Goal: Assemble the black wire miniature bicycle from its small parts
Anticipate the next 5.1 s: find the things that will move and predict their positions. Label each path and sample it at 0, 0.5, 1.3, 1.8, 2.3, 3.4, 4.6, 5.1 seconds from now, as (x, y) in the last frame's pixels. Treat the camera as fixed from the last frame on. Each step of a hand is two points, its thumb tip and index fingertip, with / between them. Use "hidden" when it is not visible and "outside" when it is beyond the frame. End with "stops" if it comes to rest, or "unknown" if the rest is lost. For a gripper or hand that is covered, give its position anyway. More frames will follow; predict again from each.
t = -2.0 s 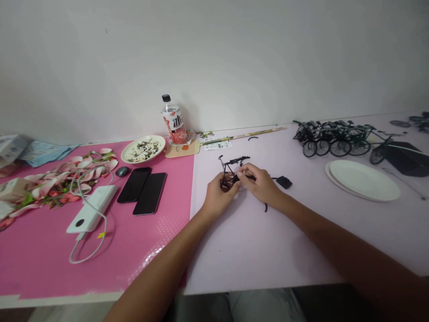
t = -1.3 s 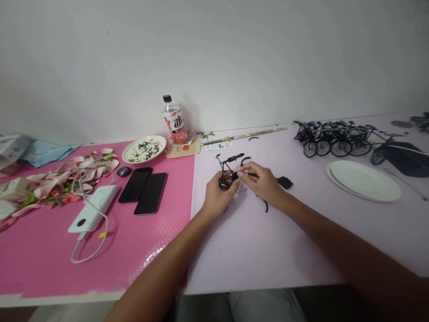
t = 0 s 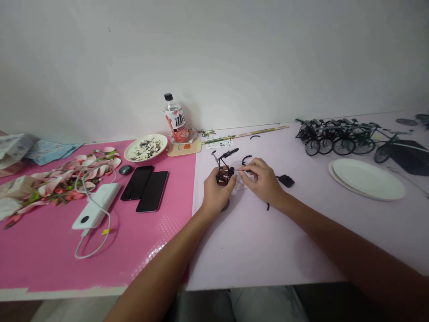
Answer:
right hand: (240, 172)/(237, 172) (240, 173)/(237, 173) (240, 174)/(241, 176) (243, 173)/(244, 173) (241, 172)/(251, 179) (242, 172)/(247, 179) (239, 176)/(243, 176) (240, 174)/(248, 180)

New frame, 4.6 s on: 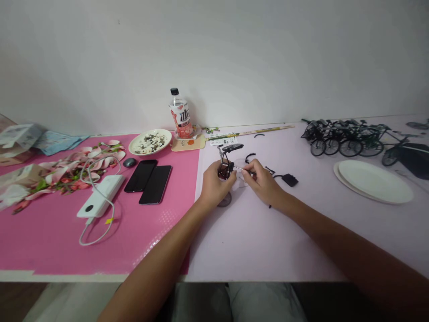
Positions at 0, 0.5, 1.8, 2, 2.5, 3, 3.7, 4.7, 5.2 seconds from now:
black miniature bicycle frame: (226, 159) (228, 161) (228, 160) (229, 159) (235, 161) (239, 164) (240, 165) (241, 165) (239, 162)
small thin screwdriver: (246, 171) (247, 171) (246, 170) (248, 170) (254, 165) (262, 163) (266, 160) stops
left hand: (234, 172)/(231, 166) (235, 173)/(232, 168) (236, 172)/(232, 166) (237, 170)/(233, 164) (233, 172)/(236, 166) (236, 175)/(240, 170) (239, 175)/(241, 170) (239, 172)/(241, 172) (238, 167)/(237, 172)
right hand: (242, 173)/(246, 173) (243, 171)/(251, 177) (243, 171)/(248, 174) (244, 170)/(248, 173) (248, 165)/(251, 170) (245, 166)/(257, 169) (246, 165)/(261, 168) (244, 168)/(246, 169) (243, 168)/(259, 169)

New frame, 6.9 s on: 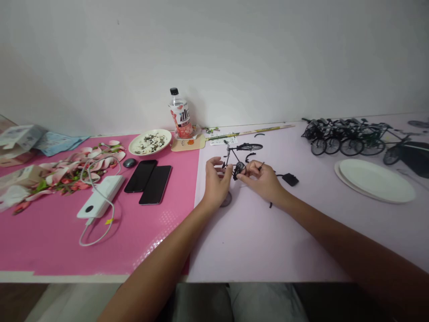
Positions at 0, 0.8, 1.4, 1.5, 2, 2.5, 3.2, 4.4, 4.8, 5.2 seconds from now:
black miniature bicycle frame: (236, 158) (236, 157) (232, 162) (232, 161) (228, 158) (228, 158) (225, 156) (212, 151) (217, 153) (216, 152)
small thin screwdriver: (260, 167) hidden hidden hidden (249, 165) (262, 155) (267, 161) (258, 164) (255, 164) (262, 157)
left hand: (229, 166)/(220, 160) (240, 171)/(237, 166) (242, 173)/(236, 172) (242, 174)/(236, 172) (239, 171)/(232, 169) (236, 170)/(231, 166) (234, 168)/(228, 166) (222, 162)/(216, 160) stops
right hand: (239, 175)/(258, 175) (241, 174)/(257, 178) (242, 180)/(253, 181) (243, 180)/(254, 181) (245, 176)/(257, 173) (264, 151)/(258, 158) (262, 163)/(266, 164) (255, 166)/(255, 168) (253, 167)/(254, 170) (259, 158)/(259, 160)

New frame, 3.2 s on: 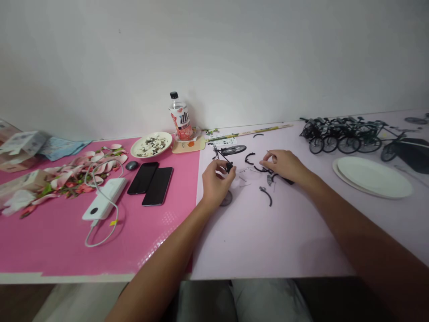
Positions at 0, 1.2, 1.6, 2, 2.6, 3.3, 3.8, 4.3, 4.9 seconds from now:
black miniature bicycle frame: (225, 157) (212, 152) (217, 153) (216, 152) (218, 152) (220, 154) (220, 153) (221, 153) (213, 150)
small thin screwdriver: (267, 160) (257, 163) (254, 163) (261, 156) (278, 153) (290, 163) hidden hidden (271, 153)
black square plastic part: (289, 181) (289, 181) (289, 181) (289, 181) (289, 181) (288, 174) (286, 152) (279, 161) (279, 161)
black miniature handlebar: (263, 169) (263, 169) (263, 169) (263, 169) (263, 169) (263, 169) (263, 169) (267, 168) (269, 156)
left hand: (234, 168)/(228, 166) (222, 162)/(217, 160) (224, 164)/(220, 162) (224, 164)/(219, 161) (224, 164)/(220, 161) (227, 165)/(222, 163) (227, 165)/(223, 163) (227, 165)/(223, 162) (220, 161)/(216, 158)
right hand: (261, 162)/(266, 163) (255, 166)/(255, 168) (253, 166)/(254, 169) (258, 158)/(259, 160) (275, 166)/(278, 163) (282, 181)/(295, 176) (282, 156)/(288, 152) (263, 170)/(269, 168) (266, 159)/(268, 161)

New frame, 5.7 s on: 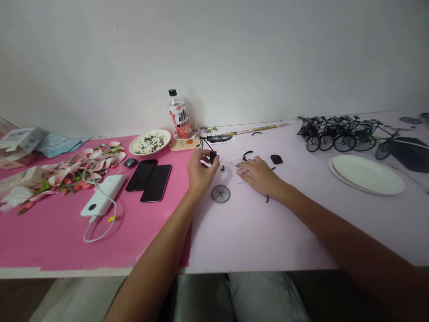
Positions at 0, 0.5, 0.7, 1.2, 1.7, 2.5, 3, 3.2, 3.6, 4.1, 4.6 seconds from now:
black miniature bicycle frame: (210, 147) (212, 149) (211, 148) (211, 149) (211, 149) (218, 153) (232, 159) stops
small thin screwdriver: (244, 173) (233, 181) (233, 182) (238, 180) (276, 143) (260, 154) (251, 162) (250, 163) (250, 165) (250, 165) hidden
tiny black pedal piece: (223, 168) (223, 168) (223, 168) (229, 172) (267, 138) (251, 150) (240, 160) (239, 162) hidden hidden hidden
left hand: (217, 157)/(212, 155) (218, 159)/(214, 156) (217, 159)/(213, 156) (217, 160)/(212, 157) (217, 160)/(213, 157) (225, 163)/(219, 160) (238, 170)/(233, 165) (239, 171)/(233, 165) (241, 170)/(234, 166) (239, 170)/(234, 166) (235, 165)/(230, 164)
right hand: (238, 172)/(235, 168) (225, 180)/(224, 174) (225, 180)/(223, 172) (232, 172)/(230, 177) (270, 139)/(267, 141) (255, 151)/(251, 153) (241, 161)/(238, 162) (240, 163)/(238, 164) (239, 164)/(237, 164) (237, 167)/(238, 168) (250, 150)/(243, 159)

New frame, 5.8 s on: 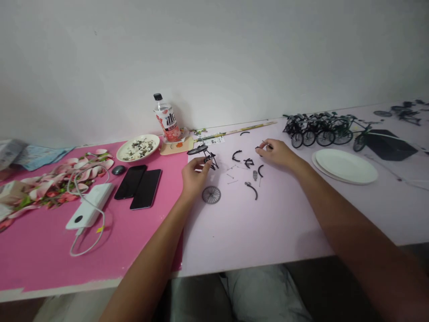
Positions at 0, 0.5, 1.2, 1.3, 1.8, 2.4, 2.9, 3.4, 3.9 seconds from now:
black square plastic part: (261, 150) (256, 152) hidden hidden hidden hidden hidden (252, 156) (252, 156)
black miniature handlebar: (249, 163) (249, 163) (249, 163) (249, 163) (249, 163) (250, 163) (251, 159) (255, 147) (255, 151)
right hand: (256, 151)/(261, 151) (252, 158)/(255, 149) (238, 162)/(239, 162) (238, 160)/(238, 161) (244, 156)/(245, 157) (250, 158)/(259, 162) (247, 166)/(253, 164) (253, 152)/(255, 154) (251, 156)/(253, 157)

